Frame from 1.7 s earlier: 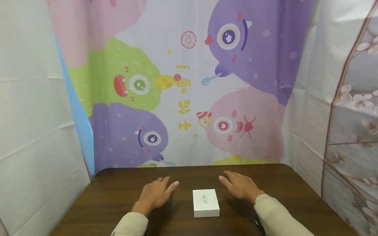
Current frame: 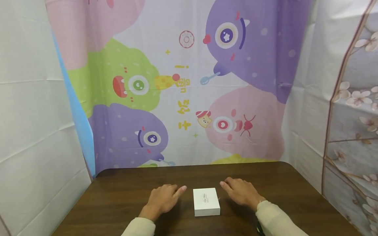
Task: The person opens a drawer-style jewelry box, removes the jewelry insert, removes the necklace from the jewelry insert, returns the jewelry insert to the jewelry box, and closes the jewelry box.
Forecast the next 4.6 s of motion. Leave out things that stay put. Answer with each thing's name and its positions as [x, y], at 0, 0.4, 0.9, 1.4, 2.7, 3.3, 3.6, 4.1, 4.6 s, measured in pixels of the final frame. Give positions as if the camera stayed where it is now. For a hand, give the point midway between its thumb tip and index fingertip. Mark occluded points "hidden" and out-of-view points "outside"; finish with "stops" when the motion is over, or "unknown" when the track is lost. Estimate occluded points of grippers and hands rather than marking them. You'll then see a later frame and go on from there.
left hand: [181, 185] [182, 188] [184, 191] [188, 189] [194, 191] [196, 194] stops
right hand: [218, 181] [218, 182] [218, 184] [218, 186] stops

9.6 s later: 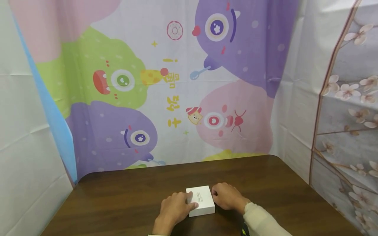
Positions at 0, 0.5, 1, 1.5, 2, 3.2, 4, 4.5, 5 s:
right hand: [210, 193] [210, 193] [212, 193] [212, 194] [212, 194] [214, 193] [216, 193] [218, 193] [219, 193]

